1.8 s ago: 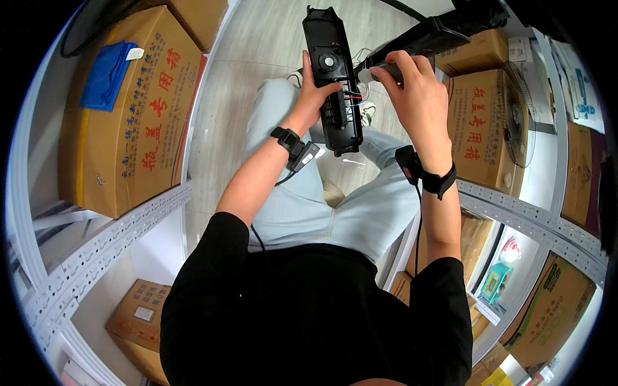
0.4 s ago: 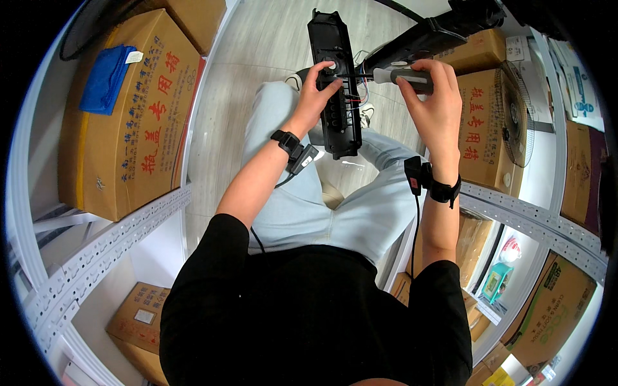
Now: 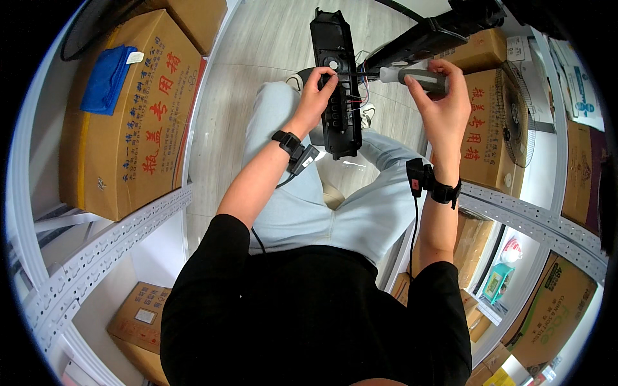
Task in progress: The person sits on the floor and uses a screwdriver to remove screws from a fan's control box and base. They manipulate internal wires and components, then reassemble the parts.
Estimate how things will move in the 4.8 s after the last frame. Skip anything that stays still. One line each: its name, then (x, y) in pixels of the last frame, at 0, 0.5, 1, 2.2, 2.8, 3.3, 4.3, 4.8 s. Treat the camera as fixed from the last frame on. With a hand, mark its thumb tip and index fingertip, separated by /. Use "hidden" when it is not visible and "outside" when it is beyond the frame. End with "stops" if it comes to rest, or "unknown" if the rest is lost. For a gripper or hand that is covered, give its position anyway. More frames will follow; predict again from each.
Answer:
gray-handled screwdriver: (396, 75) (349, 78) (343, 63) (361, 99) (403, 125) (387, 131) (373, 121) (372, 118)
black plastic control box cover: (336, 85) (337, 82) (338, 86) (329, 74) (322, 77) stops
black switch assembly with wires: (348, 112) (348, 113) (347, 115) (336, 102) stops
left hand: (336, 79)/(335, 75) (332, 74)/(335, 73) (332, 76)/(335, 71) (339, 88)/(325, 66) (334, 82)/(322, 66) stops
right hand: (411, 76)/(430, 64) (351, 87)/(349, 70) (340, 71)/(348, 62) (345, 107)/(366, 88) (406, 124)/(414, 119) (383, 129)/(392, 122) (377, 126)/(387, 114) (377, 124)/(385, 113)

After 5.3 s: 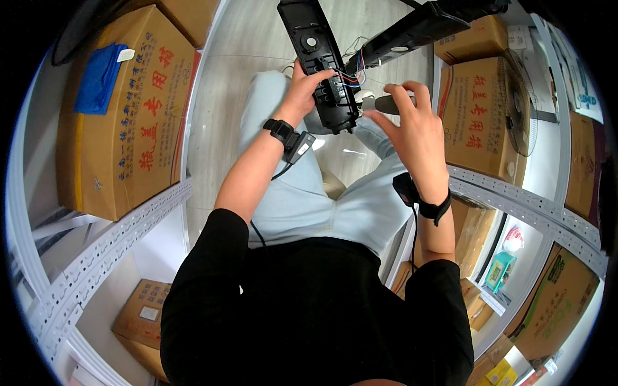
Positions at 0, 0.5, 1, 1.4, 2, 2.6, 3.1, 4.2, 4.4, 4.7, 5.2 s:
gray-handled screwdriver: (377, 104) (375, 107) (377, 105) (378, 107) (378, 109) (408, 92) (405, 79) (337, 67) (340, 61) (336, 20) (362, 80)
black plastic control box cover: (319, 66) (321, 65) (318, 65) (320, 65) (319, 64) (327, 66) (336, 66) (337, 66) (339, 73) (335, 70) (329, 67)
left hand: (333, 71)/(320, 55) (334, 71)/(322, 56) (333, 71)/(320, 55) (334, 72)/(320, 56) (333, 72)/(319, 55) (335, 73)/(309, 44) (340, 70)/(336, 53) (333, 67)/(336, 62) (335, 67)/(337, 65) (339, 76)/(336, 69) (334, 71)/(313, 44)
right hand: (382, 112)/(387, 97) (380, 113)/(386, 95) (388, 112)/(394, 95) (385, 117)/(394, 97) (387, 116)/(392, 99) (419, 98)/(442, 86) (415, 82)/(440, 75) (339, 76)/(338, 60) (338, 68)/(343, 54) (333, 30)/(344, 23) (350, 84)/(361, 74)

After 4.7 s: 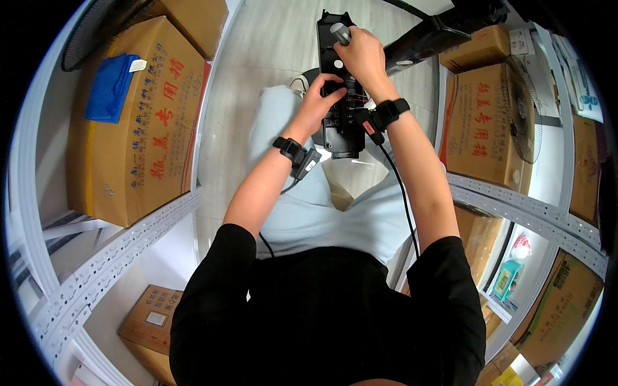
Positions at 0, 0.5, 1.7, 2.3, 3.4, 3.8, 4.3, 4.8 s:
gray-handled screwdriver: (341, 35) (367, 94) (364, 106) (390, 91) (431, 49) (430, 45) (467, 75) (480, 73)
black plastic control box cover: (341, 85) (335, 82) (315, 77) (165, 97) (114, 144) (107, 149) stops
black pedestal fan body: (420, 42) (420, 42) (420, 42) (420, 42) (458, 45) (454, 37) (468, 60) (475, 61)
black switch assembly with wires: (345, 111) (343, 108) (356, 96) (342, 78) stops
left hand: (345, 91)/(342, 83) (340, 86)/(319, 58) (305, 68)/(305, 65) (148, 95)/(162, 89) (98, 121)/(87, 127) (328, 29)/outside (428, 76)/(446, 57) (456, 83)/(460, 40)
right hand: (338, 44)/(348, 38) (356, 98)/(366, 88) (354, 112)/(363, 102) (377, 90)/(384, 87) (407, 27)/(461, 41) (405, 29)/(459, 40) (447, 60)/(485, 59) (463, 68)/(482, 48)

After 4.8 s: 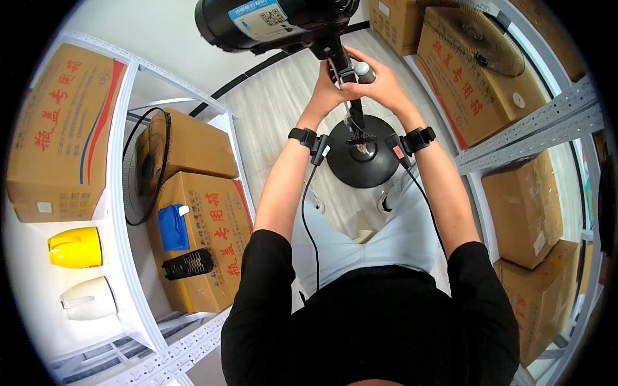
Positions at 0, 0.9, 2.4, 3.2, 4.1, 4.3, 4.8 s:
gray-handled screwdriver: (363, 71) (389, 76) (344, 56) (396, 132) (380, 148) (374, 145) (364, 144)
black pedestal fan body: (343, 73) (347, 97) (322, 90) (329, 87) (317, 85) stops
black switch assembly with wires: (360, 140) (360, 140) (360, 140) (360, 140) (360, 140) (360, 140) (351, 125)
left hand: (365, 94)/(342, 56) (341, 93)/(325, 70) (317, 91)/(298, 83) (325, 82)/(306, 74) (322, 104)/(305, 101) (324, 123)/(321, 125) (335, 118)/(336, 113)
right hand: (345, 87)/(348, 50) (368, 76)/(371, 65) (323, 57)/(330, 55) (406, 117)/(400, 121) (397, 145)/(392, 142) (387, 146)/(383, 142) (373, 150)/(372, 145)

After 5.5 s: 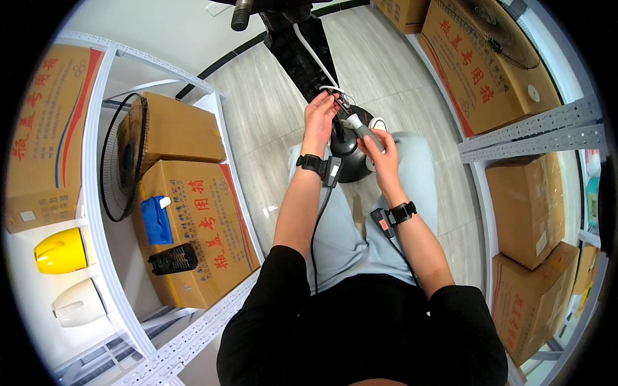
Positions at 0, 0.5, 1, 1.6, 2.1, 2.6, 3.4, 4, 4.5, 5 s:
right hand: (366, 138)/(369, 130) (363, 140)/(369, 132) (363, 140)/(371, 129) (370, 129)/(357, 138) (367, 133)/(358, 139) (364, 135)/(368, 131) (376, 130)/(359, 138) (364, 139)/(356, 141) (366, 137)/(358, 139) (362, 139)/(358, 135)

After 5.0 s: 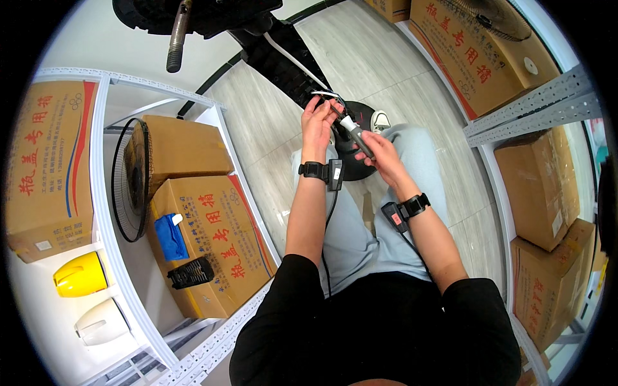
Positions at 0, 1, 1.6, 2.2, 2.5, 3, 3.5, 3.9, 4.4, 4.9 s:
gray-handled screwdriver: (354, 130) (356, 131) (357, 135) (357, 138) (357, 137) (355, 136) (356, 136) (358, 135) (365, 132) (362, 141)
left hand: (325, 102)/(320, 93) (320, 101)/(319, 91) (316, 98)/(322, 95) (314, 101)/(318, 99) (314, 101)/(317, 97) (312, 98)/(314, 96) (311, 99)/(317, 97) (309, 100)/(318, 96) (316, 106)/(319, 100) (299, 110)/(305, 105)
right hand: (361, 136)/(357, 133) (356, 144)/(363, 129) (357, 146)/(362, 135) (358, 149)/(363, 137) (358, 148)/(363, 136) (356, 146)/(359, 133) (357, 147)/(361, 134) (360, 145)/(362, 132) (369, 143)/(370, 130) (366, 148)/(364, 137)

